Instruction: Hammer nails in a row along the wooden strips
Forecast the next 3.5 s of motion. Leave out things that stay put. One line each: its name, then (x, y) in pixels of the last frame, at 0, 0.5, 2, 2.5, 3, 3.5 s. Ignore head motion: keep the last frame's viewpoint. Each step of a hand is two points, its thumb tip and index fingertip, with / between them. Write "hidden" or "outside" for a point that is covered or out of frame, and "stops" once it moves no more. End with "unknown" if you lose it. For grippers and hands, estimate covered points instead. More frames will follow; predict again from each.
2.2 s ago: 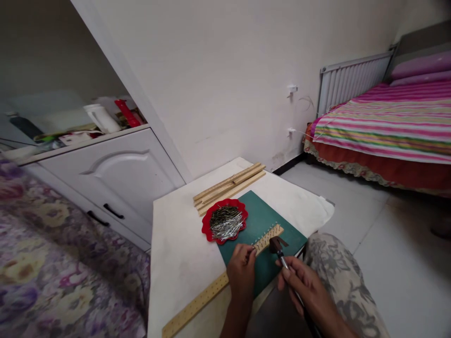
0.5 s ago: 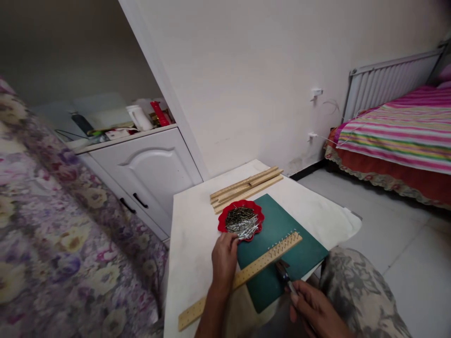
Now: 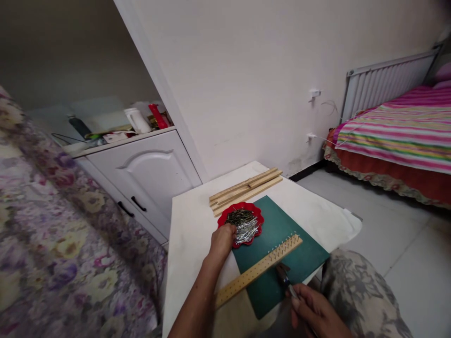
claw hammer: (290, 288) (291, 289) (302, 282) (298, 281) (274, 267) (275, 269)
left hand: (233, 237)/(236, 238) (233, 236)/(237, 239) (260, 256)/(262, 261) (263, 255)/(266, 259) (263, 259)/(266, 264) (262, 260)/(266, 264)
right hand: (290, 297)/(290, 312) (290, 298)/(292, 315) (296, 288)/(295, 287) (293, 289)/(293, 289) (269, 270)/(271, 275) (271, 276)/(271, 281)

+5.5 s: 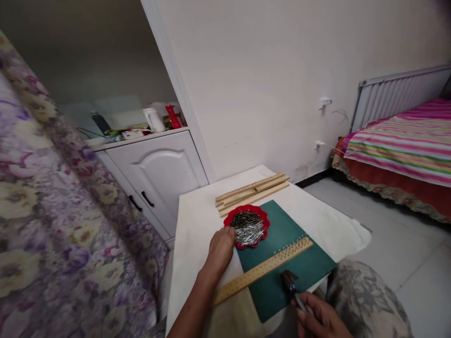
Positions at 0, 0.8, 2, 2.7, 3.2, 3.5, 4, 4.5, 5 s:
claw hammer: (297, 298) (310, 297) (314, 292) (299, 274) (290, 267) (297, 276) (296, 291) stops
steel nail: hidden (295, 309) (274, 255) (277, 255) (274, 257) (276, 258) hidden hidden hidden
left hand: (232, 236)/(234, 240) (287, 312)/(290, 314) (275, 256)/(278, 259) (275, 257)/(280, 262) (274, 260)/(278, 265) (275, 259)/(281, 262) (252, 253)/(256, 254) (233, 234)/(235, 236) (234, 237)/(236, 241)
right hand: (295, 307)/(294, 314) (303, 304)/(304, 301) (310, 296)/(307, 299) (298, 276)/(297, 286) (286, 270)/(286, 278) (294, 280)/(293, 288) (294, 297)/(296, 313) stops

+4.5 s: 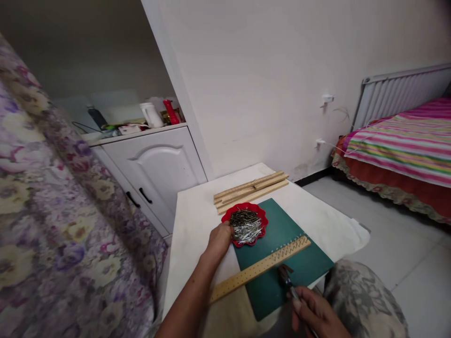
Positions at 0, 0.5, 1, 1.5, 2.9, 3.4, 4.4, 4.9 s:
claw hammer: (292, 291) (292, 291) (298, 290) (302, 290) (305, 289) (286, 272) (288, 301) (288, 299)
steel nail: hidden hidden (285, 296) (290, 306) (267, 253) (268, 255) hidden hidden
left hand: (231, 232)/(233, 235) (232, 235)/(233, 239) (277, 295)/(283, 305) (290, 306)/(290, 311) (267, 255)/(270, 258) (267, 255)/(271, 259) (256, 254)/(260, 254) (229, 233)/(231, 235)
right hand: (292, 297)/(292, 313) (291, 298)/(292, 314) (291, 299)/(291, 300) (294, 298)/(295, 293) (298, 294)/(299, 297) (286, 272)/(281, 275) (286, 304)/(287, 319) (288, 304)/(285, 317)

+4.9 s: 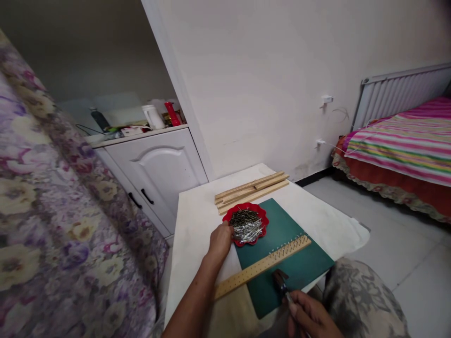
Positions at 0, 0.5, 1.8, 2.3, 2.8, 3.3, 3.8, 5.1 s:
claw hammer: (288, 297) (287, 298) (303, 297) (307, 293) (308, 287) (308, 285) (288, 269) (290, 294)
steel nail: hidden hidden (286, 304) (268, 268) (270, 256) (270, 257) (270, 257) hidden
right hand: (288, 301)/(286, 315) (287, 303)/(285, 315) (295, 301)/(296, 294) (299, 294)/(298, 293) (300, 289)/(300, 290) (303, 286)/(301, 290) (286, 271)/(282, 275) (289, 299)/(290, 317)

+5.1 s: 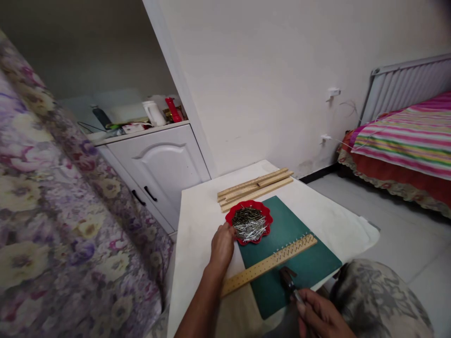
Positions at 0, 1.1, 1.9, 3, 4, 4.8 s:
claw hammer: (296, 295) (296, 295) (307, 293) (309, 292) (281, 267) (287, 290)
steel nail: hidden (244, 234) (289, 292) (269, 253) (268, 253) hidden
left hand: (234, 234)/(237, 237) (244, 242)/(247, 245) (279, 289)/(280, 293) (268, 254)/(271, 258) (268, 256)/(271, 261) (239, 235)/(243, 238)
right hand: (295, 300)/(296, 317) (294, 302)/(293, 310) (301, 299)/(300, 297) (302, 298)/(301, 298) (276, 271)/(276, 274) unknown

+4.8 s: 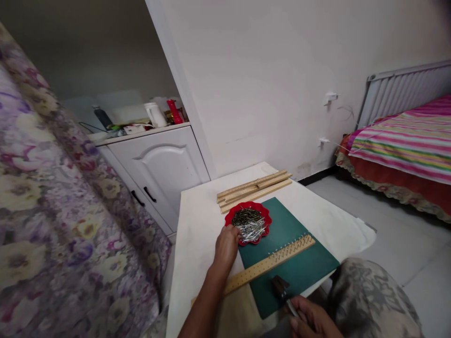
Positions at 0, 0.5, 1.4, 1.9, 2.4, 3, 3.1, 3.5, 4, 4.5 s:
claw hammer: (286, 290) (290, 304) (291, 300) (303, 288) (300, 291) (304, 292) (305, 292) (303, 290) (284, 275) (287, 284)
steel nail: hidden hidden (247, 241) (285, 289) (292, 304) (268, 257) stops
left hand: (238, 236)/(242, 239) (239, 236)/(242, 238) (247, 242)/(245, 243) (278, 282)/(277, 284) (291, 308)/(297, 318) (269, 259)/(271, 260) (269, 258)/(271, 260) (270, 259)/(273, 261) (268, 263)/(273, 268) (268, 262)/(272, 266)

